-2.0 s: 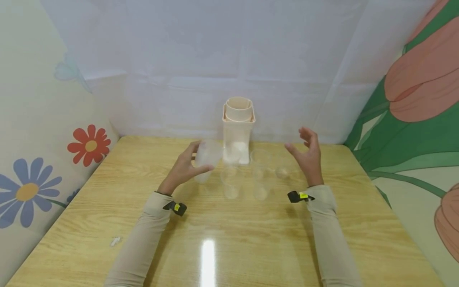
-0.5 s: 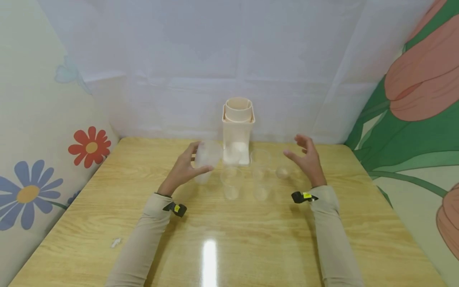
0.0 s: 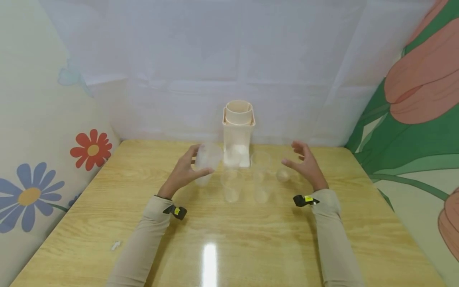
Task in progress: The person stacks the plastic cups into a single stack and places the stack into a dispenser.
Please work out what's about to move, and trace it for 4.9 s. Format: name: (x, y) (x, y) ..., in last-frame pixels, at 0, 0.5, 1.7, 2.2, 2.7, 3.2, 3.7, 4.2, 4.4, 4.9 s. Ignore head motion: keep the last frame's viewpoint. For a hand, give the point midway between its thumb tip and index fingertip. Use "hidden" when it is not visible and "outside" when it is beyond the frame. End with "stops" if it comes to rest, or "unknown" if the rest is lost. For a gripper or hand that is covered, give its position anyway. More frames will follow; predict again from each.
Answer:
clear plastic cup: (285, 167) (285, 167) (285, 167) (287, 165) (289, 162) (290, 159) (291, 155) (294, 148) (294, 147) (294, 141)
right hand: (292, 152) (292, 154) (290, 159) (291, 158) (292, 153) (294, 149) (296, 146) (301, 138) (302, 137) (303, 134)

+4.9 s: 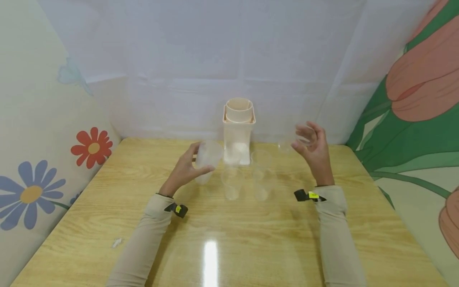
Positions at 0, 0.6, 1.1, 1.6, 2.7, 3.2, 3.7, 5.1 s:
clear plastic cup: (294, 140) (294, 136) (292, 136) (287, 138) (270, 133) (264, 131) (257, 131) (238, 134)
right hand: (304, 132) (303, 131) (302, 130) (296, 131) (279, 124) (273, 122) (266, 121) (248, 124)

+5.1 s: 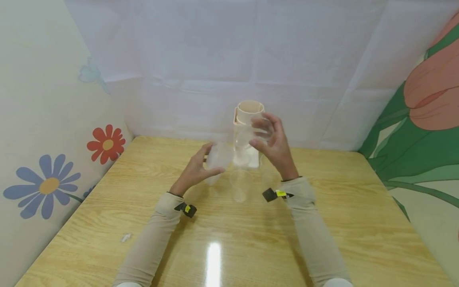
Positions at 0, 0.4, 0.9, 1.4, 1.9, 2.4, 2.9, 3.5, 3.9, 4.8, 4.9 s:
clear plastic cup: (249, 136) (243, 137) (236, 139) (230, 142) (226, 146) (224, 149) (223, 151) (221, 155) (221, 156) hidden hidden
right hand: (260, 126) (253, 127) (247, 129) (240, 133) (233, 136) (231, 139) (232, 142) (229, 145) (226, 147) (224, 151) (225, 152)

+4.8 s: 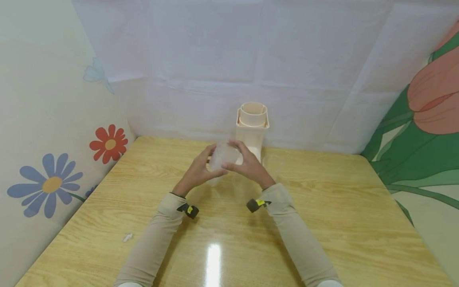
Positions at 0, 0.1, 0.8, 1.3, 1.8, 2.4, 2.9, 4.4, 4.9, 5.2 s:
right hand: (227, 152) (227, 153) (228, 152) (234, 148) (240, 147) (244, 146) (248, 146) (259, 147) (265, 148) (268, 149)

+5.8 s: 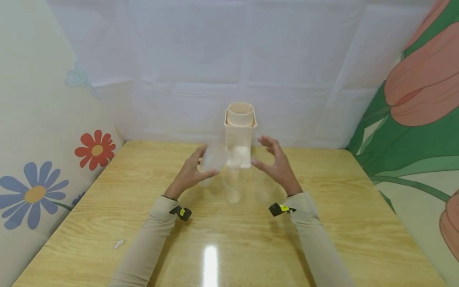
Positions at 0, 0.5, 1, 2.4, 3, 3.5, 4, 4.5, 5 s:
right hand: (260, 149) (264, 151) (269, 153) (273, 164) (274, 169) (273, 175) (274, 178) (272, 181) (268, 183)

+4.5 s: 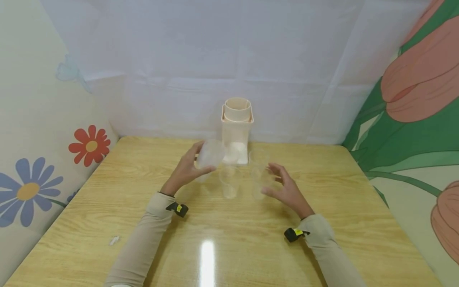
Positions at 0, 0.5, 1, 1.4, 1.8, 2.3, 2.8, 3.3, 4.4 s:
clear plastic cup: (260, 184) (260, 184) (261, 183) (262, 182) (264, 180) (266, 178) (267, 175) (267, 172) (269, 163)
right hand: (269, 177) (265, 179) (265, 178) (267, 177) (271, 173) (273, 171) (275, 168) (276, 165) (280, 157)

